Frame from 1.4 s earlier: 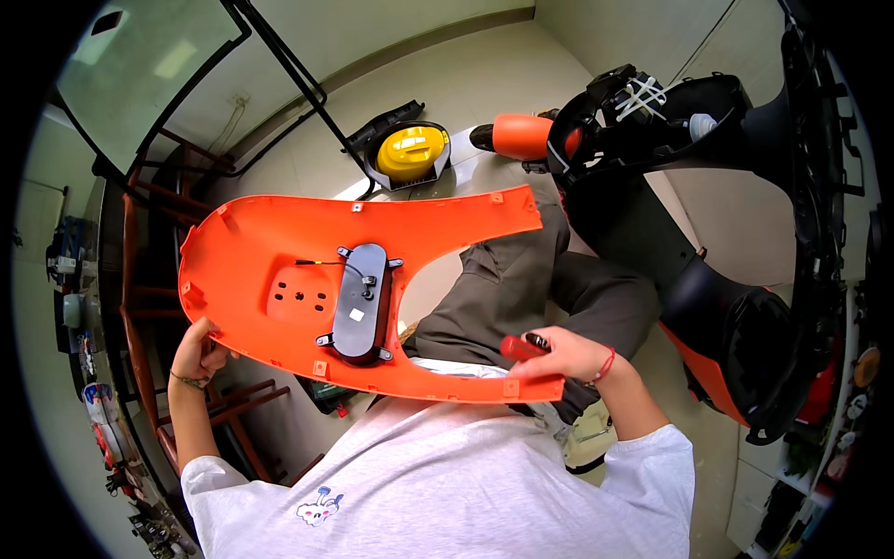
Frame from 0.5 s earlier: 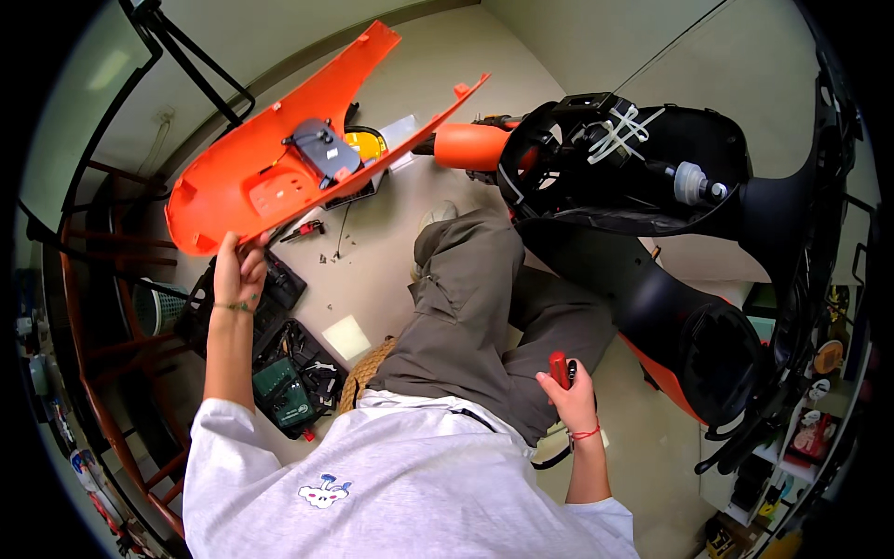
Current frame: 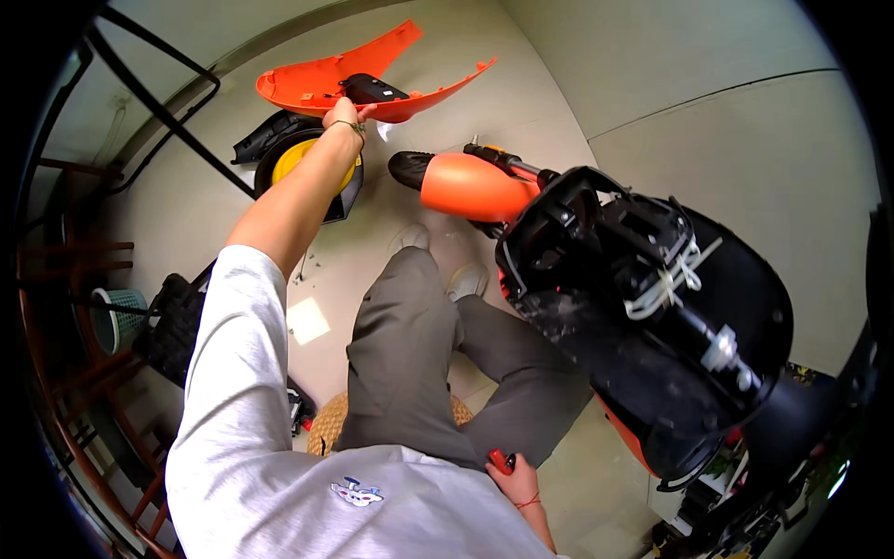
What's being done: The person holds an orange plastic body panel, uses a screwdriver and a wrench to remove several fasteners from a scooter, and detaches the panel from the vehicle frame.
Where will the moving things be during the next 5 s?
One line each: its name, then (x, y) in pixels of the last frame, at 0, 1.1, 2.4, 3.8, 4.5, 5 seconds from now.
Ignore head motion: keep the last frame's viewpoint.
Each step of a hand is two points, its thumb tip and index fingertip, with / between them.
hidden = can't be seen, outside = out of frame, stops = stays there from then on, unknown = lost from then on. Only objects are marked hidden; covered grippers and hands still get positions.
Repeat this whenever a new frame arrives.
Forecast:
orange plastic body panel: (352, 87) (311, 85) (319, 198) stops
red-handled screwdriver: (499, 463) (511, 437) (558, 478) (535, 432) (472, 347) (430, 333)
black L-shaped socket wrench: (511, 461) (520, 468) hidden (524, 423) (366, 322) (343, 228)
dark screwdriver bit: hidden hidden hidden (488, 465) (362, 392) (342, 298)
left hand: (345, 101)/(348, 104) (336, 85)/(341, 88) (344, 292)/(360, 281) (474, 436)/(491, 433) (356, 358)/(373, 364) (336, 264)/(352, 268)
right hand: (488, 466)/(512, 466) (492, 470)/(502, 476) (537, 455)/(543, 420) (566, 416)/(518, 366) (444, 340)/(447, 333) (436, 328)/(447, 330)

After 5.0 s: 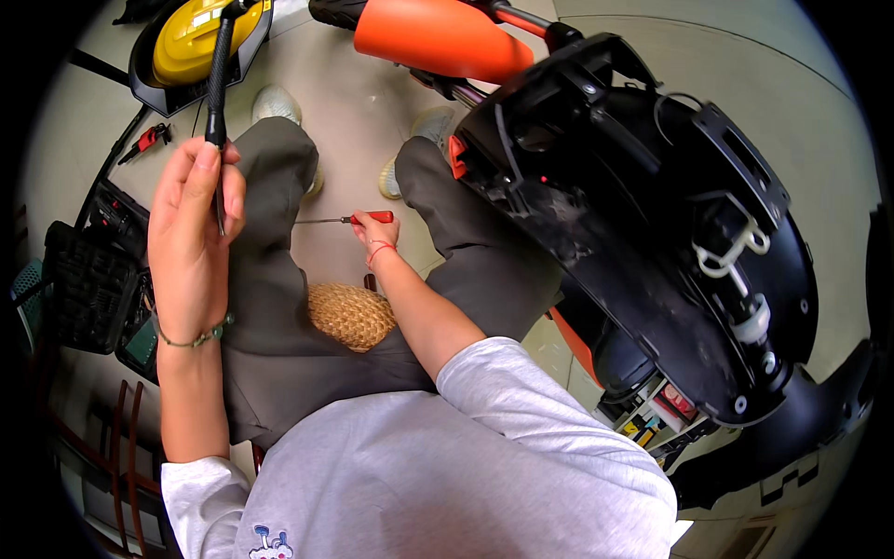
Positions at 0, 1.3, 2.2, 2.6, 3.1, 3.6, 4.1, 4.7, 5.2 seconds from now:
red-handled screwdriver: (352, 219) hidden hidden hidden hidden (319, 313) stops
black L-shaped socket wrench: (219, 81) (203, 142) (362, 370) (397, 441) (473, 369) (496, 354) (496, 366) (438, 389) (476, 454)
dark screwdriver bit: (219, 207) (201, 211) (320, 415) (361, 459) (236, 312) (193, 228) hidden hidden hidden
metal hex bit: hidden hidden hidden hidden hidden hidden (191, 210) (243, 291) (420, 460)
left hand: (205, 148)/(234, 150) (189, 180)/(210, 196) (323, 391)/(311, 396) (366, 469)/(347, 461) (154, 392)/(170, 399) (195, 228)/(196, 230) (194, 215)/(193, 218) (132, 312)/(137, 267) (410, 469)/(406, 460)
right hand: (358, 210)/(371, 211) (270, 215)/(265, 214) (371, 340)/(352, 338) (394, 454)/(380, 439) (477, 377)/(470, 370) (501, 360)/(489, 355) (500, 367)/(490, 367) (439, 397)/(438, 376) (499, 455)/(483, 447)

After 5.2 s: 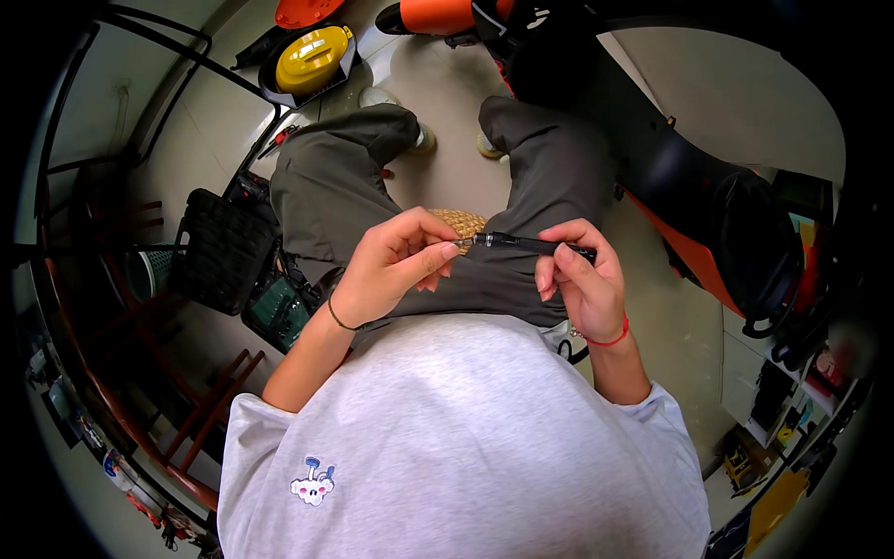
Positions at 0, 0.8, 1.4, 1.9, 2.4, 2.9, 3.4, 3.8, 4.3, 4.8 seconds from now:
black L-shaped socket wrench: (534, 245) (555, 272) (550, 291) (536, 279) (480, 267) (504, 262) (516, 219) (546, 166) (776, 380) hidden
metal hex bit: (464, 242) (481, 268) (478, 286) (460, 256) (428, 219) (480, 224) (483, 175) (524, 123) hidden hidden
scooter front wheel and steering assembly with orange fender: (437, 15) (437, 15) (437, 15) (437, 15) (437, 15) (437, 15) (437, 15) (437, 15) (459, 6) (465, 3)
left hand: (450, 247)/(451, 246) (473, 277)/(462, 268) (474, 295)/(463, 291) (450, 234)/(453, 251) (391, 176)/(438, 222) (461, 169)/(479, 222) (460, 147)/(470, 184) (431, 62)/(419, 42) (437, 41)/(439, 1) (418, 38)/(399, 23)
right hand: (561, 245)/(542, 238) (576, 273)/(555, 262) (565, 296)/(560, 286) (567, 289)/(539, 267) (490, 291)/(467, 273) (508, 277)/(498, 267) (519, 231)/(502, 226) (537, 180)/(537, 170) (799, 367)/(794, 357) (790, 452)/(772, 445)

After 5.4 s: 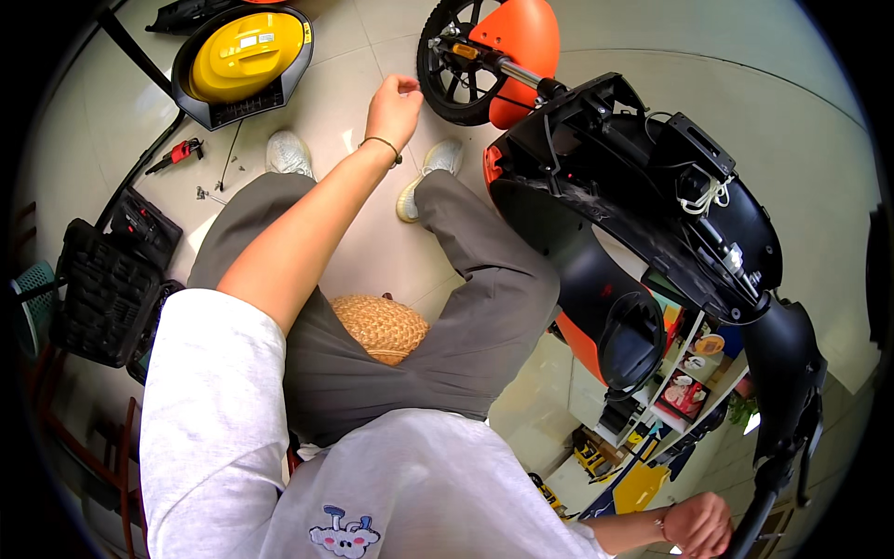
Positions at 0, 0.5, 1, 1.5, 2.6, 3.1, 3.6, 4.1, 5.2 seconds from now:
black L-shaped socket wrench: hidden hidden (486, 20) (422, 17) (455, 29) (461, 28) (467, 28) (482, 19) (468, 22)
metal hex bit: hidden hidden outside outside (494, 27) (495, 29) (497, 27) (494, 19) (502, 27)
scooter front wheel and steering assembly with orange fender: (517, 49) (527, 49) (527, 49) (526, 64) (545, 85) (546, 84) (543, 80) (544, 79) (533, 75)
left hand: (415, 91)/(413, 84) (478, 148)/(482, 154) (447, 61)/(445, 61) (409, 16)/(403, 22) (442, 34)/(448, 25) (442, 33)/(451, 21) (452, 26)/(455, 17) (472, 4)/(477, 11) outside/(467, 24)
right hand: (705, 556)/(723, 554) (630, 378)/(591, 369) (465, 15)/(427, 18) outside (535, 9)/(554, 20) stops

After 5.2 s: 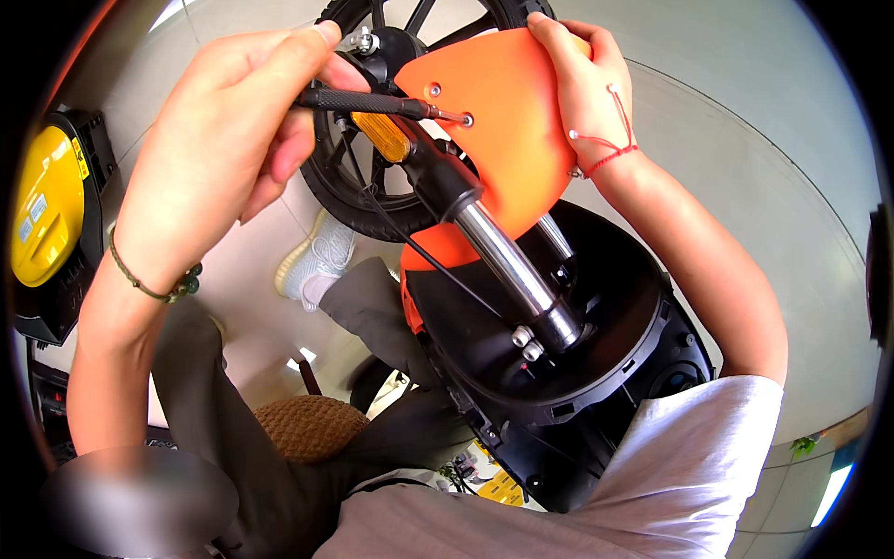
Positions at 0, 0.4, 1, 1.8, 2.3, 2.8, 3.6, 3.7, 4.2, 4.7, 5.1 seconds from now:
black L-shaped socket wrench: (349, 101) (348, 108) (364, 114) (406, 134) (406, 63) outside (502, 46) (497, 40) (456, 42) (443, 51) (429, 3)
scooter front wheel and steering assembly with orange fender: (497, 123) (432, 164) stops
left hand: (328, 24)/(352, 93) (336, 40)/(328, 123) (373, 36)/(291, 128) (354, 114)/(321, 103) (361, 52)/(376, 62) (415, 40)/(398, 69) (482, 87)/(479, 58) (465, 92)/(477, 53) (463, 86)/(446, 63) (448, 87)/(401, 91) (423, 36)/(369, 54)
right hand: (538, 24)/(562, 33) (440, 130)/(433, 44) (416, 136)/(416, 105) (433, 137)/(426, 116) (438, 116)/(442, 66) (444, 120)/(438, 73) (461, 108)/(489, 69) (464, 109)/(488, 73) (452, 112)/(472, 77) (449, 116)/(442, 83) (457, 107)/(450, 68)

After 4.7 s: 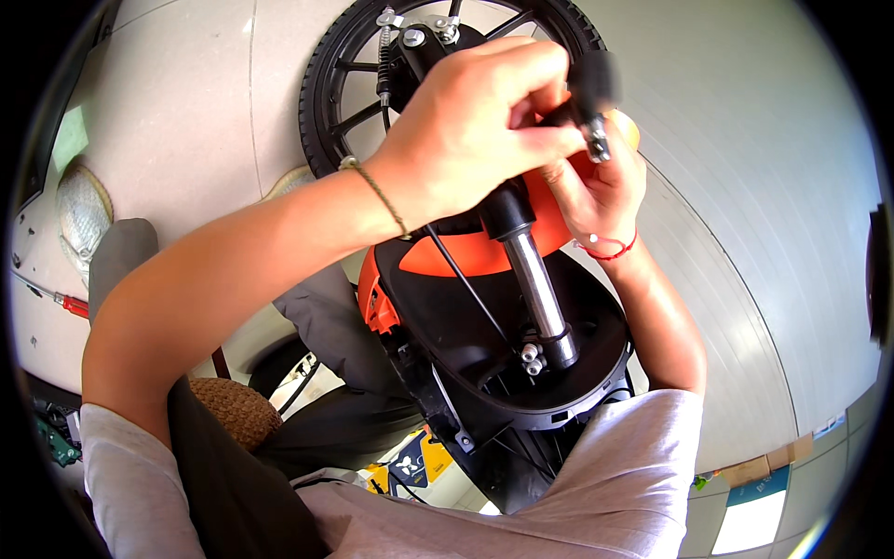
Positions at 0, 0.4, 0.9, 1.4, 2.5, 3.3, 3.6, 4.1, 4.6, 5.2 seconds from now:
black L-shaped socket wrench: (576, 103) (598, 65) (558, 74) (547, 69) (594, 98) (592, 104) (580, 103) (598, 119) (574, 96) (635, 100)
left hand: (573, 137)/(533, 116) (595, 95)/(546, 76) (568, 110)/(520, 87) (571, 107)/(541, 96) (590, 138)/(582, 114) (592, 137)/(576, 118) (590, 129)/(560, 98) (602, 146)/(574, 108) (579, 127)/(562, 100) (523, 158)/(523, 140)
right hand: (533, 149)/(551, 123) (545, 146)/(558, 113) (586, 129)/(556, 118) (520, 147)/(546, 111) (533, 144)/(557, 116) (552, 137)/(552, 117) (537, 140)/(555, 120) (540, 143)/(557, 119) (537, 138)/(561, 100) (598, 123)/(588, 100)

